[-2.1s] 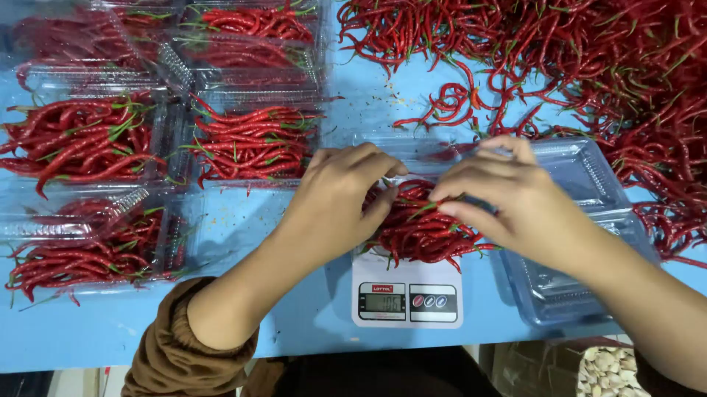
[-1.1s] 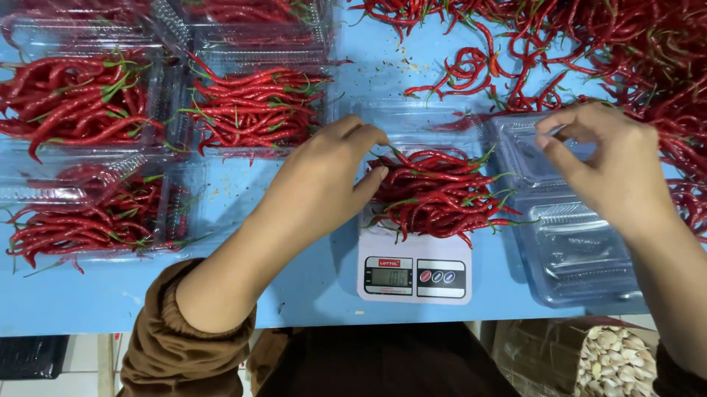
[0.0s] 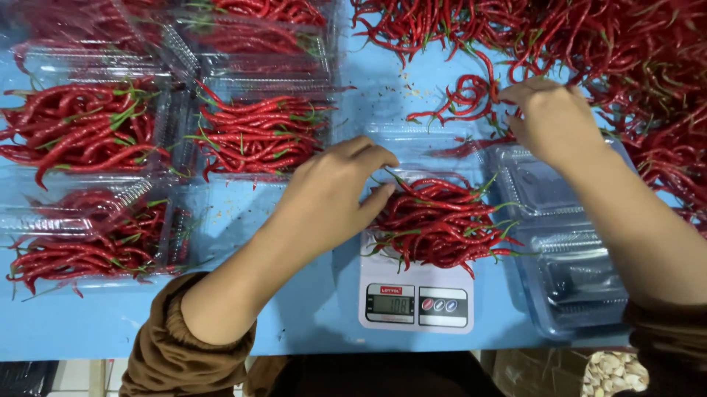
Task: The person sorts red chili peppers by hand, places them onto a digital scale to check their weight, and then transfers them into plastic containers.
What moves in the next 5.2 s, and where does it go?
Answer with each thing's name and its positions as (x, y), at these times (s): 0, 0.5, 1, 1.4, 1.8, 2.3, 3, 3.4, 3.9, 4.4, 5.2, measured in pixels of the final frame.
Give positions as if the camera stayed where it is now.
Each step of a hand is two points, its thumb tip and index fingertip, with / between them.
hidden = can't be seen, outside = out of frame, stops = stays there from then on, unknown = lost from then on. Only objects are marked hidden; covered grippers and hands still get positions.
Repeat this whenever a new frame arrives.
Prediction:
red chili pepper: hidden (454, 101) (485, 56) (453, 202) (449, 201) hidden hidden hidden hidden hidden hidden
red chili pepper: hidden hidden hidden hidden hidden hidden hidden hidden (415, 37) (435, 20) (495, 176)
long red chili pepper: hidden hidden hidden hidden hidden hidden hidden hidden hidden (440, 13) (542, 106)
left hand: (389, 186)/(393, 166) (387, 187)/(391, 167) (390, 178)/(393, 162) (405, 198)/(408, 185) (414, 203)/(419, 189) (413, 202)/(419, 188) (381, 165)/(383, 151) (383, 173)/(384, 154) (384, 171)/(387, 155) (386, 170)/(389, 154) (414, 173)/(413, 133)
right hand: (515, 120)/(503, 94) (459, 106)/(445, 98) (494, 64)/(490, 51) (479, 204)/(484, 194) (495, 209)/(489, 195) (522, 206)/(519, 196) (488, 108)/(487, 74) (427, 75)/(413, 58) (413, 66)/(409, 58) (452, 45)/(446, 40) (533, 174)/(539, 163)

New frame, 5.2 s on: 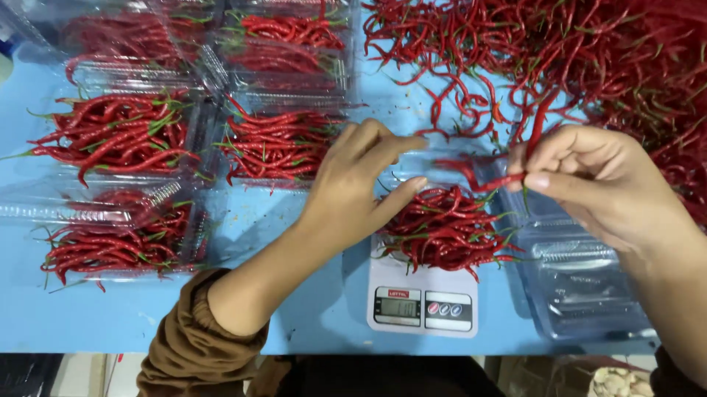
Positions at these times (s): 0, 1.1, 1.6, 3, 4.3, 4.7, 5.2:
clear clamshell box of red chilies: (440, 224) (440, 224) (440, 224) (439, 221) (446, 227) (454, 231) (412, 131)
red chili pepper: (497, 183) (441, 197) hidden hidden hidden hidden hidden
long red chili pepper: (539, 124) (531, 163) (480, 194) (463, 211) hidden hidden hidden
left hand: (424, 178)/(424, 143) (422, 199)/(427, 189) (423, 192)/(433, 175) (381, 205)/(369, 191) (393, 230)/(362, 184) (394, 250)/(364, 175) (333, 143)/(297, 51)
right hand: (531, 183)/(537, 173) (564, 188)/(569, 177) (513, 220)/(503, 208) (498, 163)/(499, 149) (511, 241)/(496, 214) (535, 243)/(526, 208) (473, 150)/(474, 100)

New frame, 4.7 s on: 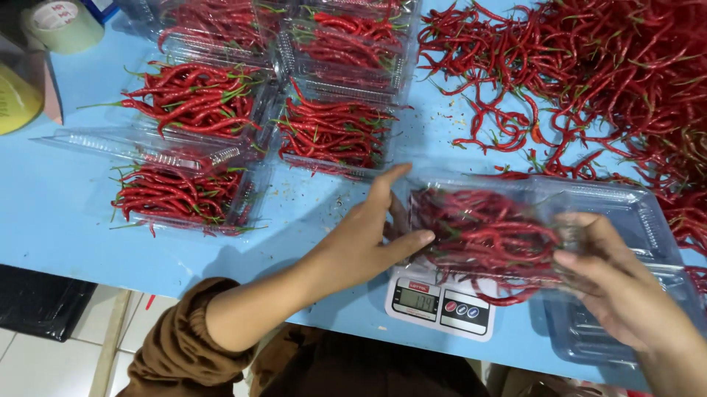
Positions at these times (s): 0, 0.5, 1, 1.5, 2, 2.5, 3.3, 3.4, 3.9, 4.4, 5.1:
clear clamshell box of red chilies: (484, 235) (464, 130) (435, 105) (423, 118) (421, 121) (527, 87) (406, 64) (404, 66) (412, 66) (374, 80) (366, 92)
left hand: (428, 238)/(408, 168) (397, 126)/(373, 44) (384, 182)/(375, 55) (404, 182)/(362, 70) (403, 163)/(359, 70) (318, 80)/outside (340, 158)/(358, 109) (332, 145)/(349, 101) (299, 74)/(294, 63) (349, 176)/(338, 123) (350, 166)/(356, 139)
right hand: (562, 260)/(557, 226) (516, 158)/(522, 114) (498, 118)/(476, 113) (482, 138)/(467, 129) (467, 163)/(481, 127) (585, 126)/(574, 114) (469, 80)/(462, 78) (467, 79)/(456, 76) (475, 84)/(462, 78) (431, 85)/(413, 88) (414, 94)/(407, 89)

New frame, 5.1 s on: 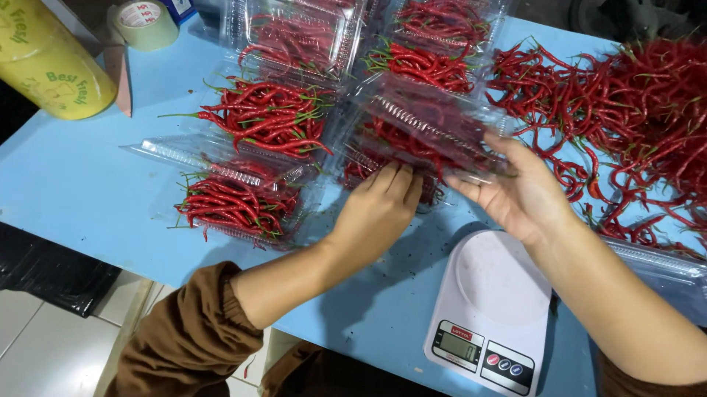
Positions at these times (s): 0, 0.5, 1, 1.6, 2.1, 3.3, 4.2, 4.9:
clear clamshell box of red chilies: (433, 130) (421, 136) (412, 137) stops
left hand: (407, 201)/(417, 175) (411, 186)/(423, 180) (404, 204)/(413, 203) (376, 212)/(389, 172) (374, 203)/(389, 170) (532, 347)/(551, 329) outside outside
right hand: (486, 141)/(477, 133) (482, 140)/(454, 146) (471, 141)/(449, 149) (467, 134)/(448, 141) (491, 144)/(470, 157) outside outside outside

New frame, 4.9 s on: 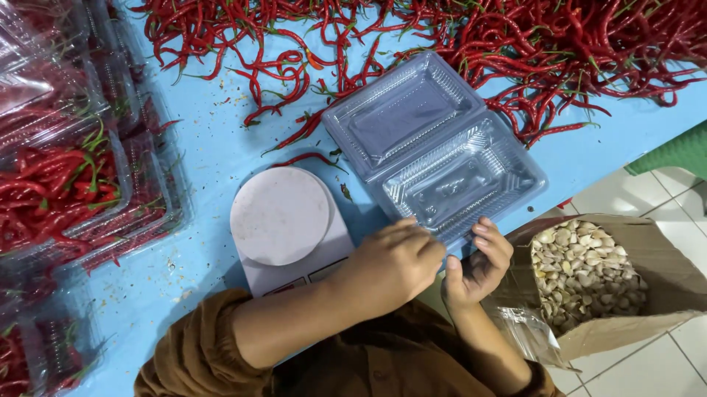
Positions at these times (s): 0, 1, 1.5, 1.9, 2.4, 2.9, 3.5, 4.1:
empty clear clamshell box: (435, 154) (432, 159) (431, 158) (434, 161) (433, 161) (432, 155) (434, 130) (424, 117)
left hand: (436, 260)/(435, 253) (419, 244)/(427, 244) (420, 248)/(431, 249) (419, 242)/(433, 243) (421, 232)/(437, 241) (417, 226)/(431, 227) (380, 190)/(389, 181) (311, 280)/(339, 258)
right hand: (449, 258)/(477, 242) (444, 257)/(457, 252) (446, 252)/(453, 244) (447, 244)/(452, 235) (447, 244)/(453, 234) (448, 247)/(453, 234) (449, 245)/(453, 234) (467, 270)/(474, 249)

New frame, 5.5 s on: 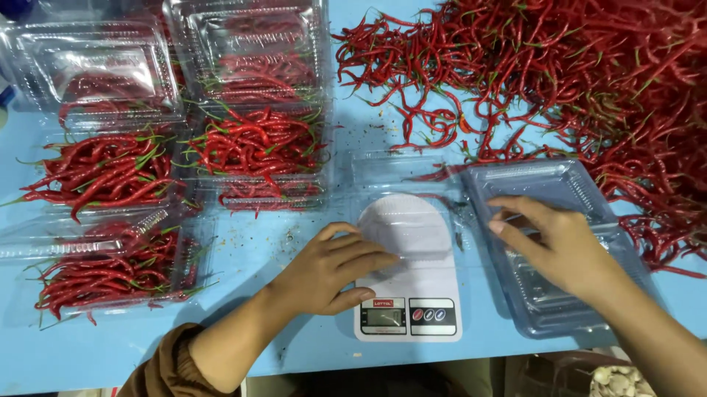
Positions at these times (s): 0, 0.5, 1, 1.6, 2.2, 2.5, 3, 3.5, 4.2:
empty clear clamshell box: (407, 215) (407, 212) (413, 203) (410, 204) (399, 198) (389, 195) (393, 197) (399, 209) (405, 230)
handful of red chilies: (381, 55) (381, 55) (381, 55) (381, 55) (381, 55) (375, 47) (390, 78) (421, 80) (489, 109)
left hand: (376, 291)/(394, 261) (357, 286)/(386, 254) (359, 281)/(387, 254) (366, 281)/(387, 259) (358, 269)/(380, 249) (359, 265)/(375, 246) (364, 278)/(367, 268) (371, 286)/(375, 276) (351, 280)/(371, 266)
right hand: (498, 227)/(490, 207) (522, 158)/(530, 120) (538, 96)/(596, 28) (572, 92)/(574, 69) (388, 91)/(387, 45) (360, 85)/(360, 40) (397, 109)/(387, 85) (448, 108)/(427, 97) (492, 97)/(489, 91)

